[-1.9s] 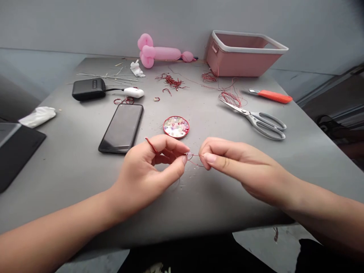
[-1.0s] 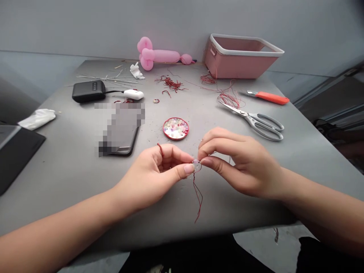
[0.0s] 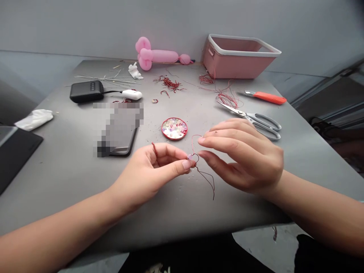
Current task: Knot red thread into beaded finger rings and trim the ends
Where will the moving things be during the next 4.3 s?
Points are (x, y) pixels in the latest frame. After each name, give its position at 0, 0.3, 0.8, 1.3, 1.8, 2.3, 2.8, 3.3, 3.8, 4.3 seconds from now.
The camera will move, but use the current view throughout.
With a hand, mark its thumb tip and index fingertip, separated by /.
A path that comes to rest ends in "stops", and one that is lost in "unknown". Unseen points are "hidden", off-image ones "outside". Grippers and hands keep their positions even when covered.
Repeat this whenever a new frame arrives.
left hand: (199, 164)/(187, 162) (198, 165)/(190, 163) (195, 170)/(191, 168) (193, 167)/(187, 160) (190, 165)/(193, 165) (194, 158)/(181, 157) (198, 167)/(183, 160) (193, 164)/(191, 157) (193, 165)/(195, 158) (197, 164)/(193, 158)
right hand: (200, 152)/(198, 152) (200, 156)/(193, 159) (201, 162)/(197, 167) (203, 159)/(195, 167) (195, 164)/(196, 173) (198, 154)/(193, 156) (196, 165)/(198, 173) (199, 156)/(202, 165) (211, 144)/(209, 157) (196, 157)/(198, 164)

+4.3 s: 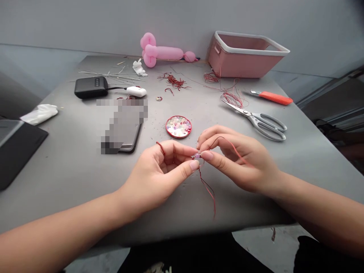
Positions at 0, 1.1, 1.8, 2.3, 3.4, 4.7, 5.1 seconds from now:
left hand: (203, 162)/(198, 157) (199, 160)/(196, 153) (192, 162)/(197, 159) (193, 158)/(188, 153) (195, 165)/(197, 158) (198, 166)/(194, 156) (194, 157)/(181, 156)
right hand: (202, 156)/(204, 162) (206, 152)/(200, 156) (196, 163)/(200, 174) (206, 162)/(200, 167) (212, 147)/(210, 159) (224, 133)/(221, 146) (253, 89)/(249, 107)

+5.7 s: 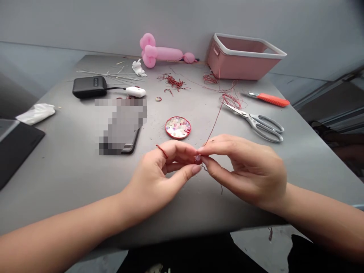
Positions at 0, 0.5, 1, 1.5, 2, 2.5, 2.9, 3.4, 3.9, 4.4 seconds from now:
red thread ring with purple bead: (198, 159) (198, 162) (199, 166) (198, 167) (198, 167) (198, 168) (201, 166) (198, 173) (197, 168) (199, 166)
left hand: (202, 168)/(198, 159) (201, 167)/(196, 164) (195, 168)/(196, 169) (191, 167)/(193, 169) (189, 165)/(194, 170) (192, 166)/(191, 170) (194, 167)/(193, 168) (196, 168)/(196, 166) (194, 168)/(197, 164) (196, 165)/(196, 162)
right hand: (207, 157)/(198, 158) (205, 160)/(194, 156) (205, 162)/(196, 161) (202, 162)/(196, 164) (202, 160)/(194, 165) (199, 168)/(198, 172) (202, 168)/(200, 171) (202, 168)/(206, 175) (238, 116)/(227, 141) (199, 163)/(197, 163)

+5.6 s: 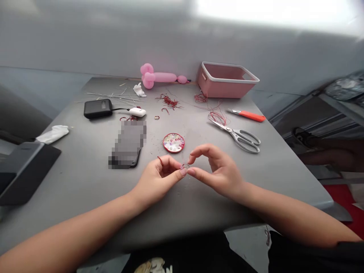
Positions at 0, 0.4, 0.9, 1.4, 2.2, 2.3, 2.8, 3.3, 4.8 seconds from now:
red thread ring with purple bead: (185, 168) (186, 171) (187, 169) (186, 168) (185, 173) (185, 172) (184, 169) (184, 172) (186, 177)
left hand: (190, 171)/(180, 172) (190, 179)/(185, 173) (190, 173)/(184, 171) (186, 168)/(183, 172) (185, 176)/(183, 179) (185, 176)/(183, 178) (181, 170)/(181, 173) (179, 170)/(178, 175) (183, 172)/(179, 182)
right hand: (188, 171)/(192, 160) (188, 168)/(189, 167) (188, 168)/(189, 160) (191, 169)/(189, 169) (189, 171)/(184, 172) (190, 171)/(183, 172) (192, 168)/(186, 171) (184, 176)/(185, 179) (188, 197)/(199, 192)

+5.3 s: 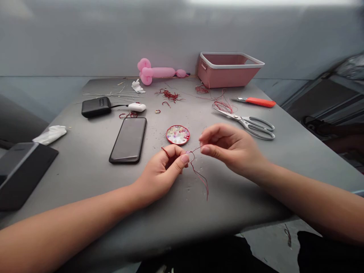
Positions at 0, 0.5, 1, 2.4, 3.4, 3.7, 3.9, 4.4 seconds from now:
red thread ring with purple bead: (191, 156) (193, 162) (196, 168) (190, 159) (190, 169) (191, 167) (192, 163) (194, 165)
left hand: (190, 156)/(185, 164) (194, 165)/(190, 169) (194, 170)/(192, 173) (188, 161)/(186, 167) (188, 167)/(183, 177) (185, 164)/(184, 173) (187, 161)/(185, 169) (195, 169)/(187, 174)
right hand: (198, 150)/(201, 143) (195, 158)/(196, 162) (191, 157)/(205, 170) (195, 158)/(191, 159) (203, 171)/(197, 176) (207, 175)/(211, 178) (205, 165)/(213, 166) (213, 133)/(223, 147)

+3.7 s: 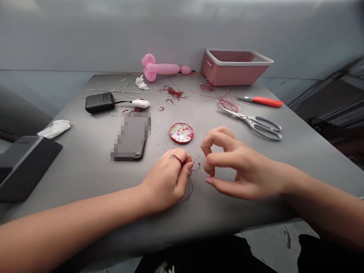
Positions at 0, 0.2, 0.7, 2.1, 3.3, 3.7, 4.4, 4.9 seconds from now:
red thread ring with purple bead: (196, 165) (197, 162) (199, 164) (197, 162) (199, 163) (199, 163) (198, 164) (203, 175)
left hand: (189, 163)/(188, 172) (192, 160)/(189, 167) (200, 168)/(191, 173) (196, 168)/(191, 174) (197, 169)/(195, 173) (194, 166)/(194, 172) (193, 164)/(193, 170) (196, 174)/(195, 181)
right hand: (212, 175)/(216, 178) (211, 164)/(219, 165) (220, 132)/(230, 146) (205, 158)/(198, 152) (204, 159)/(198, 154) (197, 162)/(198, 169) (210, 162)/(199, 171) (214, 189)/(219, 188)

